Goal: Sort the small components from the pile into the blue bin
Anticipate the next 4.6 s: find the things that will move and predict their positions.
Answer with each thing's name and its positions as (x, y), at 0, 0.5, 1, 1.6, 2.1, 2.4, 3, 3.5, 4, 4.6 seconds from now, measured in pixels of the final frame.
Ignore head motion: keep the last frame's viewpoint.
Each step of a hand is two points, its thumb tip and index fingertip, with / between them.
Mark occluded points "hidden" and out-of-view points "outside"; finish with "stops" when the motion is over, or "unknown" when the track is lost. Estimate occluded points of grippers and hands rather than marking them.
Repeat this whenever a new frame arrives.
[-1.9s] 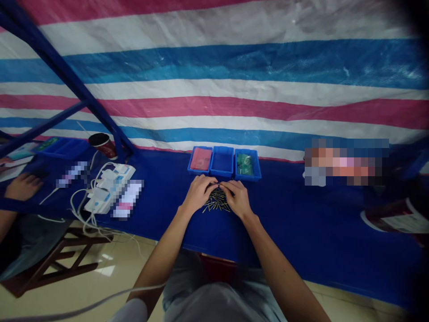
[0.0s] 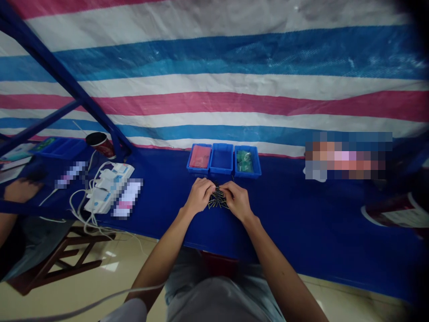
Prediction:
thin metal pin: hidden hidden hidden hidden (220, 187) (222, 182) (228, 169) hidden hidden hidden
left hand: (214, 186)/(213, 193) (219, 189)/(219, 191) (217, 187)/(216, 191) (217, 187)/(217, 191) (216, 185)/(215, 189) (202, 178)/(205, 184) (201, 176)/(203, 183) (209, 180)/(208, 184) stops
right hand: (223, 188)/(219, 191) (223, 188)/(224, 196) (221, 189)/(218, 191) (223, 189)/(220, 191) (224, 187)/(222, 193) (228, 184)/(226, 186) (231, 171)/(229, 169) (228, 186)/(226, 183) (226, 186)/(226, 187) (236, 183)/(235, 183)

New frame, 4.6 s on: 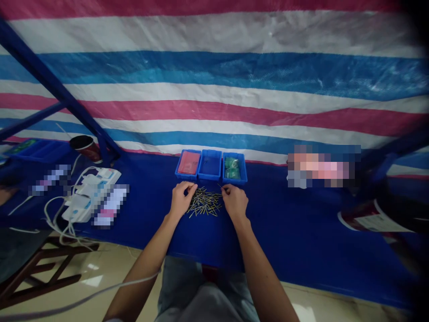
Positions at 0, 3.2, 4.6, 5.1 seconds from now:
left hand: (197, 186)/(196, 191) (202, 192)/(205, 194) (203, 193)/(205, 195) (204, 193)/(203, 197)

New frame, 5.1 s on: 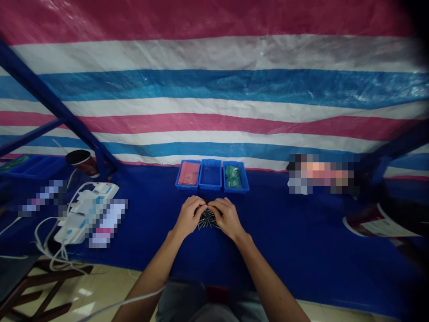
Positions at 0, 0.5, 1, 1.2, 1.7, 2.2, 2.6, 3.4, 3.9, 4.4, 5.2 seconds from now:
thin metal pin: hidden hidden hidden hidden hidden (207, 204) (207, 203) (220, 174) hidden hidden hidden
thin metal pin: hidden hidden hidden hidden hidden hidden hidden hidden hidden (223, 200) (208, 208)
left hand: (206, 205)/(206, 210) (204, 204)/(201, 215) (204, 205)/(207, 207) (204, 205)/(206, 206) (202, 203)/(201, 212) (203, 203)/(205, 206) (203, 203)/(204, 205) (192, 196)/(193, 195) (193, 196)/(194, 195) (197, 200)/(199, 198) (207, 208)/(207, 209)
right hand: (210, 206)/(207, 208) (210, 207)/(209, 213) (212, 206)/(207, 209) (213, 206)/(206, 207) (211, 206)/(207, 209) (213, 204)/(207, 205) (213, 203)/(208, 205) (223, 177)/(219, 175) (229, 207)/(226, 206) (229, 202)/(227, 203) (211, 209)/(210, 209)

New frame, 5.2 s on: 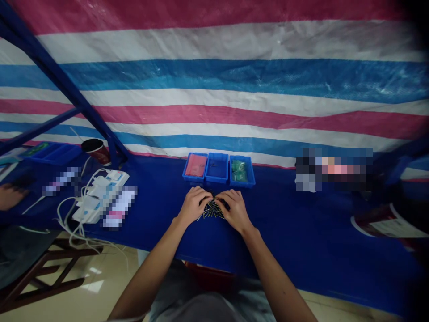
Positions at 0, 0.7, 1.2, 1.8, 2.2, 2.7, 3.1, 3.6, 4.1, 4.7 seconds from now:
thin metal pin: (214, 199) hidden hidden hidden hidden hidden hidden (222, 175) hidden hidden
left hand: (212, 198)/(213, 199) (211, 198)/(211, 203) (210, 196)/(206, 207) (212, 198)/(215, 202) (216, 202)/(218, 204) (211, 199)/(209, 207) (210, 197)/(205, 208) (202, 190)/(206, 192) (200, 188)/(205, 187) (205, 190)/(208, 190)
right hand: (217, 199)/(215, 200) (219, 200)/(213, 201) (223, 201)/(212, 201) (221, 201)/(215, 203) (219, 200)/(224, 211) (216, 203)/(213, 207) (221, 205)/(211, 203) (229, 177)/(226, 177) (231, 180)/(227, 179) (230, 209)/(228, 209)

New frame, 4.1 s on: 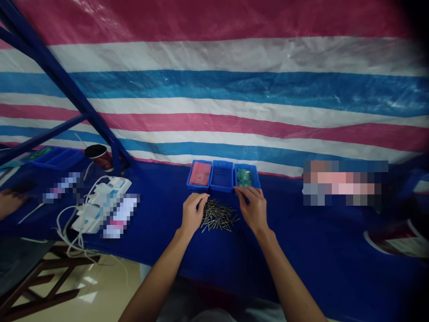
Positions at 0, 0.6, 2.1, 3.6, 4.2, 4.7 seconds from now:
small black tool: (198, 206) (201, 206) (210, 206) hidden hidden hidden
left hand: (205, 198)/(210, 197) (211, 201)/(214, 201) (218, 207)/(220, 203) (215, 204)/(214, 211) (216, 203)/(216, 210) (217, 205)/(219, 209)
right hand: (238, 191)/(233, 189) (236, 221)/(234, 221) (223, 205)/(221, 204) (222, 207)/(216, 208) (221, 207)/(216, 207) (222, 207)/(222, 215)

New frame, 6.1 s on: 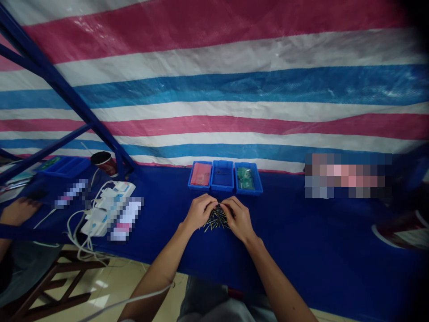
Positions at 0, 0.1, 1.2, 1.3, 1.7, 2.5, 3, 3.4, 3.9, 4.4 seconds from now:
thin metal pin: hidden hidden (221, 203) (221, 203) (222, 201) (228, 178) hidden hidden hidden hidden
thin metal pin: hidden hidden hidden hidden hidden hidden (233, 207) (234, 207) (222, 209) (222, 208)
right hand: (223, 205)/(220, 206) (223, 205)/(220, 206) (226, 204)/(223, 207) (226, 204)/(224, 207) (228, 202)/(227, 206) (237, 184)/(237, 180) (240, 206)/(238, 207) (240, 207)/(237, 209) (227, 210)/(222, 210) (226, 212)/(222, 208)

